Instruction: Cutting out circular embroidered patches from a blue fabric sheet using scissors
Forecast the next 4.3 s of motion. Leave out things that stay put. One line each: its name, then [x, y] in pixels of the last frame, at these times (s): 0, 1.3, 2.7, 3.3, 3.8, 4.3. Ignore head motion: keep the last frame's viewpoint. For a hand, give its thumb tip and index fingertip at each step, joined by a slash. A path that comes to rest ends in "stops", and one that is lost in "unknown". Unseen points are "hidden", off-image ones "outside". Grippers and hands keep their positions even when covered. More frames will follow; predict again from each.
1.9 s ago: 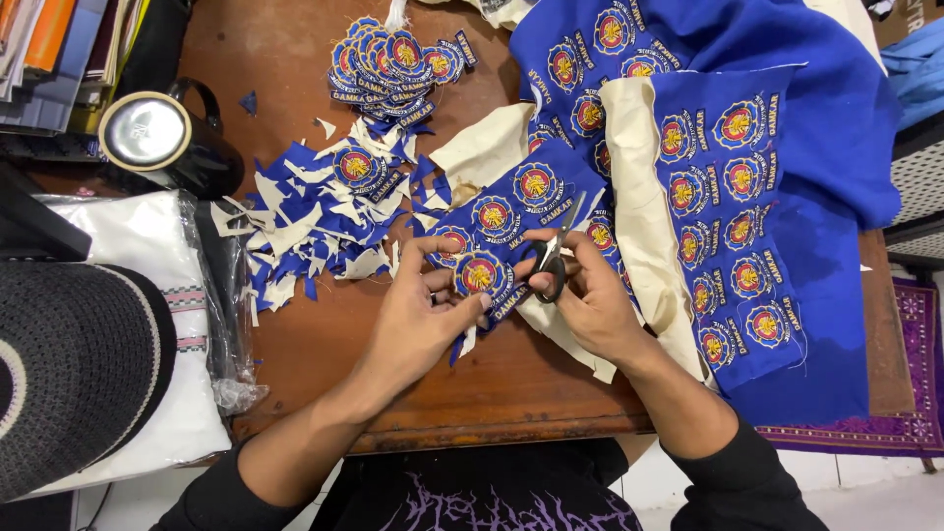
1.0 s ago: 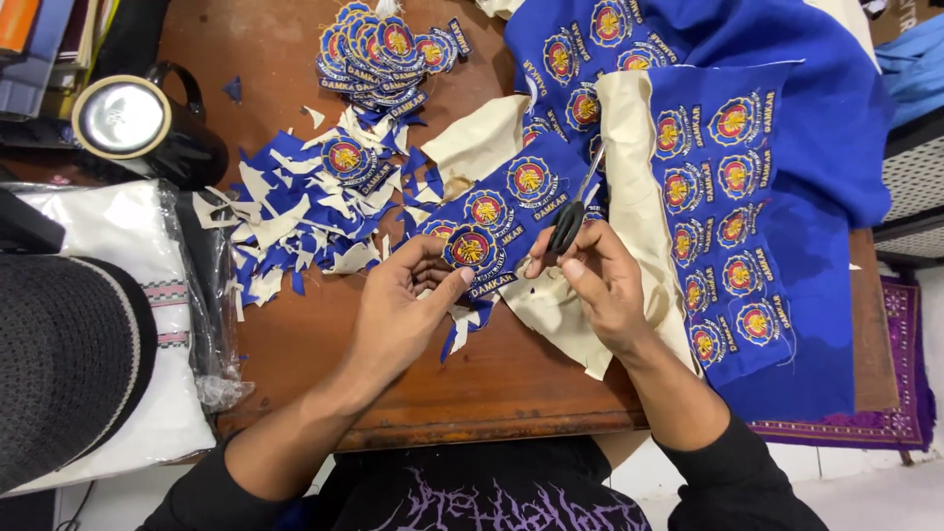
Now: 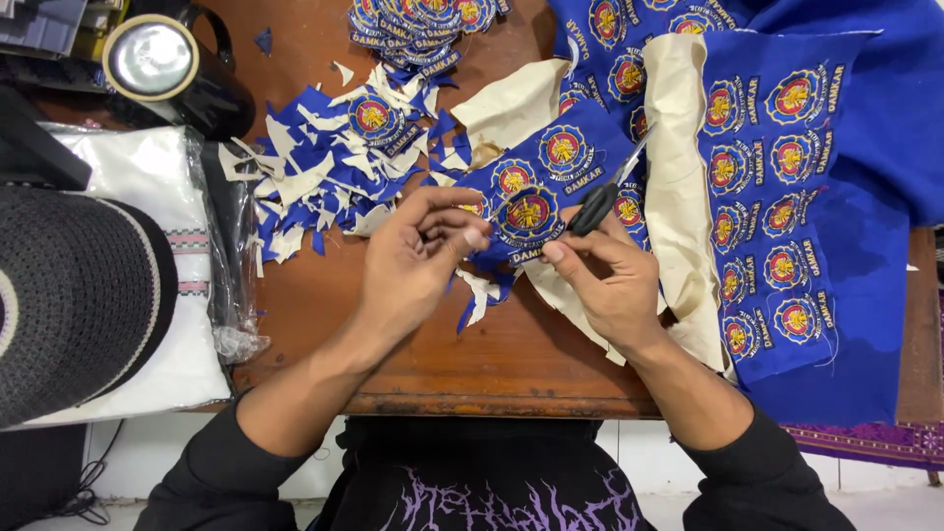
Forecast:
black-handled scissors: [605, 196] [575, 144] [583, 144] [547, 160] [574, 196] [538, 204]
round embroidered DAMKAR patch: [528, 220] [519, 180] [528, 183] [514, 192] [502, 196] [487, 176]
left hand: [480, 231]/[476, 194] [505, 207]/[503, 210] [507, 219]/[509, 212] [508, 213]/[518, 194] [491, 202]/[496, 186] [480, 184]/[479, 167]
right hand: [551, 245]/[550, 247] [534, 196]/[534, 202] [541, 197]/[550, 214] [540, 208]/[544, 234] [594, 175]/[580, 166] [534, 244]/[554, 155]

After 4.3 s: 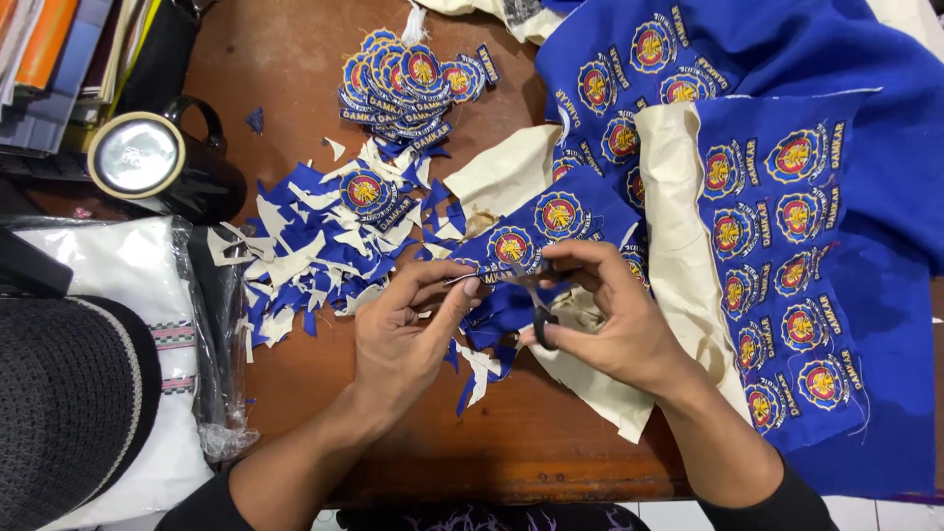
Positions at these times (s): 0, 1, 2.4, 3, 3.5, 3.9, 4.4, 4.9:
round embroidered DAMKAR patch: [478, 276] [478, 285] [467, 285] [467, 265] [461, 253] stops
right hand: [532, 336]/[548, 244] [561, 285]/[541, 268] stops

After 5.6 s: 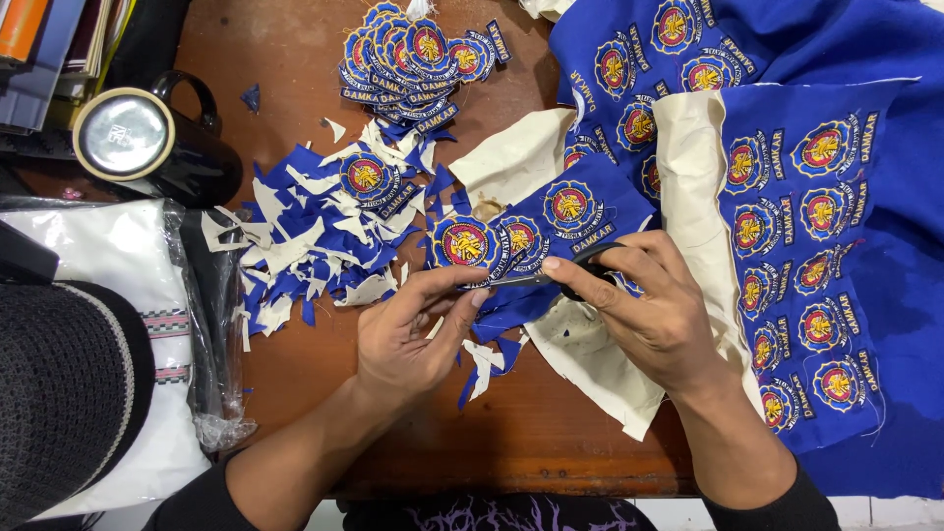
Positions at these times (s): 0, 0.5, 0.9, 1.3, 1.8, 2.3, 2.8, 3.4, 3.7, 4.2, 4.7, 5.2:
black-handled scissors: [552, 273] [583, 244] [579, 248] [630, 234] [563, 250] [578, 227] [577, 233] [551, 252] [557, 251] [558, 251] [562, 238] [571, 229]
round embroidered DAMKAR patch: [465, 248] [459, 238] [456, 234] [467, 240] [524, 296] [544, 280] [531, 287] [512, 310] [514, 306] [512, 311] [520, 304] [526, 287]
left hand: [477, 293]/[480, 273] [460, 283]/[460, 259] [453, 274]/[456, 255] [473, 282]/[462, 259] [520, 341]/[504, 267] [511, 318]/[519, 290] [498, 314]/[506, 287] [498, 309]/[496, 294] [493, 289]/[501, 298] [484, 287]/[493, 290] [458, 268]/[489, 276] [471, 281]/[488, 293]
right hand: [586, 274]/[555, 265] [582, 254]/[575, 220] [580, 265]/[582, 221] [610, 249]/[626, 262] [587, 313]/[542, 296] [556, 289]/[567, 300] [549, 298]/[559, 309] [539, 317]/[548, 324] [551, 306]/[542, 320] [563, 296]/[548, 324] [552, 298]/[546, 302] [559, 280]/[552, 288]

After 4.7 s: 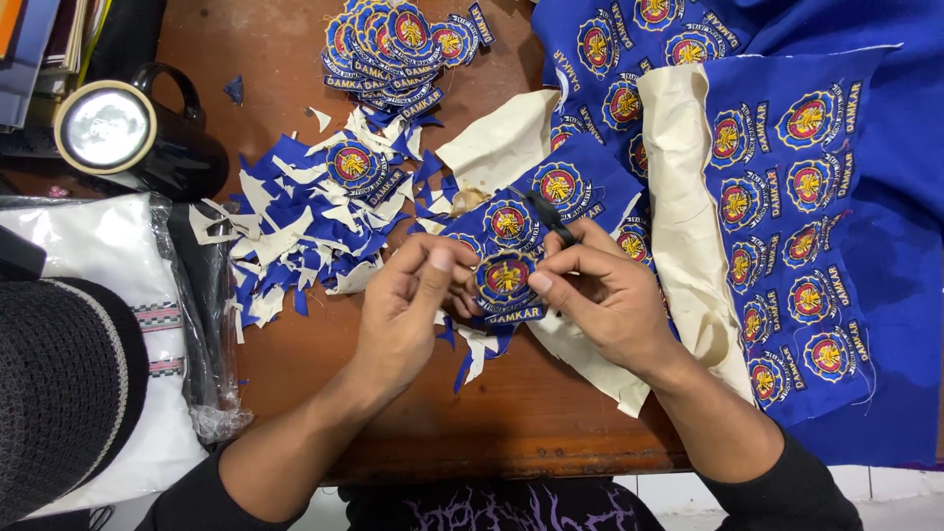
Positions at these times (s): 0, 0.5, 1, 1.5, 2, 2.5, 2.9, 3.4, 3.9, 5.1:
black-handled scissors: [547, 215] [555, 206] [555, 207] [555, 208] [568, 227] [593, 243] [602, 250] [599, 247] [538, 278] [558, 267]
round embroidered DAMKAR patch: [507, 283] [513, 266] [513, 266] [514, 269] [509, 256] [501, 257] [515, 295] [510, 278] [455, 233] [501, 295]
left hand: [443, 249]/[475, 256] [457, 260]/[475, 273] [502, 306]/[496, 282] [495, 296]/[494, 303] [487, 289]/[488, 299] [479, 288]/[483, 293] [481, 309]/[478, 313] [506, 308]/[499, 320] [467, 261]/[466, 264] [468, 268]/[478, 293]
right hand: [539, 275]/[534, 281] [546, 257]/[539, 266] [547, 259]/[540, 263] [560, 252]/[545, 268] [608, 205]/[595, 217] [549, 264]/[555, 217] [543, 282]/[553, 236] [542, 266]/[563, 226] [529, 315]/[512, 256] [519, 290]/[540, 242]

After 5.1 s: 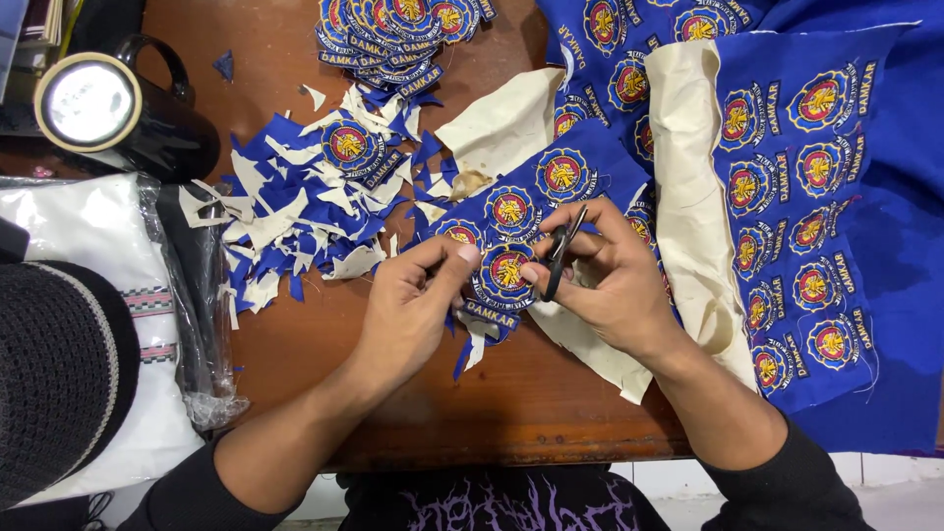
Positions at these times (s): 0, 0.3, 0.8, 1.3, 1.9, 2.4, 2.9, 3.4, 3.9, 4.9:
black-handled scissors: [562, 251] [561, 250] [533, 283] [521, 297] [517, 304] [519, 307] [519, 304] [518, 307] [521, 319] [514, 322]
round embroidered DAMKAR patch: [503, 279] [508, 279] [450, 237] [459, 251] [455, 259] [454, 262] [459, 268] [461, 275] [462, 280] [455, 280]
left hand: [470, 251]/[480, 277] [505, 289]/[501, 289] [458, 246]/[456, 233] [478, 256]/[474, 243] [479, 263]/[483, 252] [474, 262]/[481, 263] [474, 272]/[481, 276] [472, 281]/[479, 287] [471, 287]/[478, 295] [466, 271]/[471, 277]
right hand: [522, 275]/[544, 224] [520, 275]/[540, 224] [528, 304]/[506, 256] [525, 324]/[490, 280] [518, 333]/[490, 291] [513, 323]/[478, 293] [525, 324]/[486, 298] [523, 330]/[481, 308] [518, 349]/[490, 332] [512, 342]/[480, 320]

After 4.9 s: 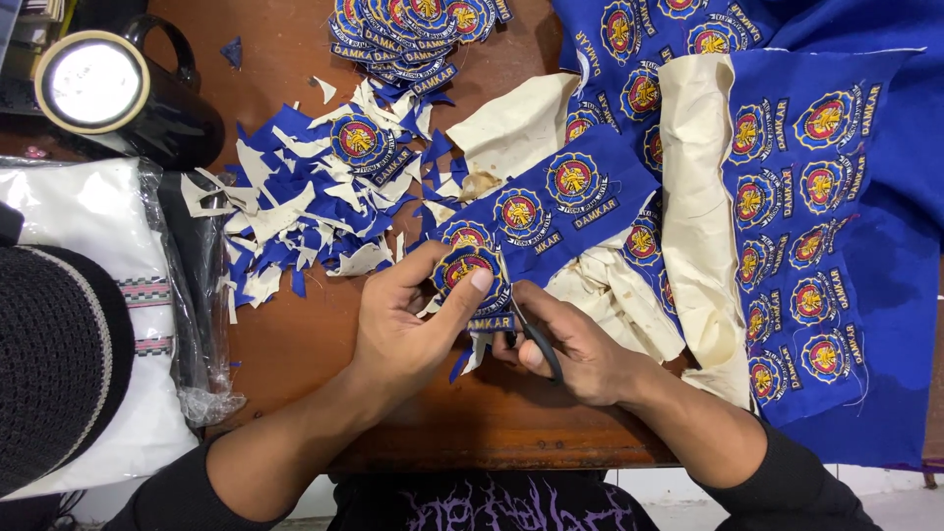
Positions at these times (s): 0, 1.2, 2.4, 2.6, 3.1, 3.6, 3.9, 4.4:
left hand: [484, 273]/[488, 279] [486, 283]/[477, 295] [494, 280]/[487, 280] [492, 281]/[485, 286] [489, 281]/[475, 302] [490, 279]/[476, 306] [490, 285]/[477, 306] [491, 281]/[488, 278]
right hand: [526, 346]/[492, 323] [519, 338]/[491, 315] [526, 351]/[494, 332] [519, 352]/[491, 334] [522, 344]/[498, 327] [515, 337]/[497, 319] [511, 338]/[489, 315] [526, 340]/[492, 285]

